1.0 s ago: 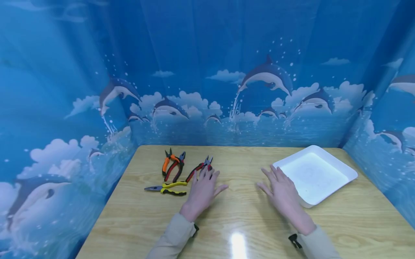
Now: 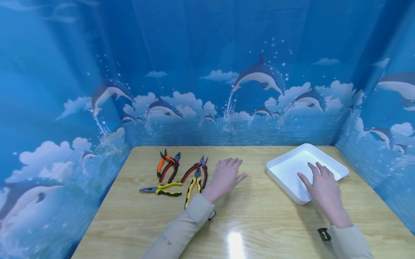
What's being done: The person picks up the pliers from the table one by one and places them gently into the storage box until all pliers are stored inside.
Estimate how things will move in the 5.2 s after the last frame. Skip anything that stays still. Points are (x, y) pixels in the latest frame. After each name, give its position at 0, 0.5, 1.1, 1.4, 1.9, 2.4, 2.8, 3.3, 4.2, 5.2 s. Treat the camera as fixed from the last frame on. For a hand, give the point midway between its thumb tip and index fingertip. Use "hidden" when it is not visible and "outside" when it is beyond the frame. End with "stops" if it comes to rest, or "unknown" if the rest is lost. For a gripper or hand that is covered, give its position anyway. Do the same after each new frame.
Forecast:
white plastic tray: (307, 171) (307, 171) (307, 171) (306, 173) (304, 173) (302, 173) (299, 174) (295, 174) (287, 176) (280, 177)
left hand: (245, 167) (256, 167) (271, 173) unknown
right hand: (305, 170) (325, 170) (333, 173) (333, 174) unknown

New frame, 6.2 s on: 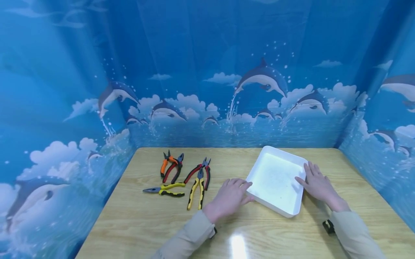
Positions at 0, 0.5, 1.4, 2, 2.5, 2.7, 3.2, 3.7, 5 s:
white plastic tray: (276, 181) (277, 180) (270, 181) (266, 181) (263, 182) (262, 182) (262, 181) (260, 181) (247, 180)
left hand: (252, 191) (252, 183) (247, 187) (243, 190) (241, 192) (240, 194) (240, 190) (238, 191) unknown
right hand: (301, 171) (303, 177) (294, 174) (288, 173) (284, 173) (282, 173) (283, 182) (281, 183) (268, 180)

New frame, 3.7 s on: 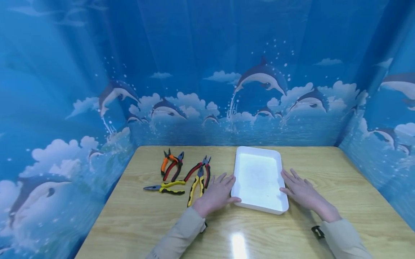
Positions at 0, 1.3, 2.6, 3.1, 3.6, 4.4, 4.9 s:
white plastic tray: (259, 179) (247, 178) (237, 177) (233, 176) stops
right hand: (280, 181) (268, 179) (257, 176) (255, 175) (253, 177) (253, 181) unknown

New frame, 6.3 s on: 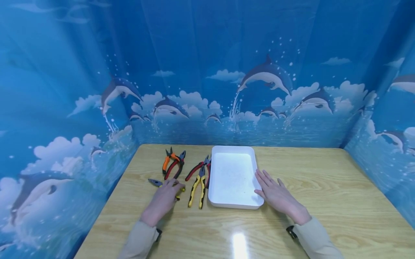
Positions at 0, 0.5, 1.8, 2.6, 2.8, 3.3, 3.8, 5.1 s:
yellow needle-nose pliers: (166, 187) (163, 186) (160, 185) (156, 177) (162, 173) (175, 170) (194, 170) (226, 180)
left hand: (180, 193) (171, 200) (158, 196) (154, 185) (159, 182) (171, 178) (190, 176) (223, 186)

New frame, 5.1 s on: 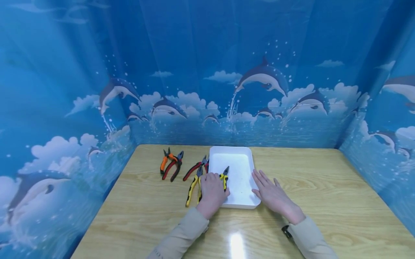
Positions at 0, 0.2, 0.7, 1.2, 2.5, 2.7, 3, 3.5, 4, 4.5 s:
yellow needle-nose pliers: (223, 179) (224, 180) (225, 181) (224, 181) (216, 181) stops
left hand: (220, 186) (222, 190) (224, 188) (222, 189) (224, 186) (222, 182) (218, 179) (201, 177) (199, 184) (194, 188)

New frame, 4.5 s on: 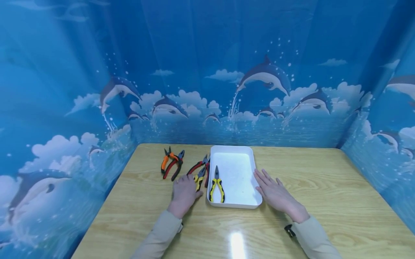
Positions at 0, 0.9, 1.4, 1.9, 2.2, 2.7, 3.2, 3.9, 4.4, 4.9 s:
yellow combination pliers: (198, 180) (197, 179) (196, 173) (202, 170) (207, 170) (224, 171) (229, 179) (231, 179) stops
left hand: (195, 188) (194, 186) (192, 180) (198, 177) (203, 176) (220, 179) (225, 183) (228, 187) (229, 189) (235, 189)

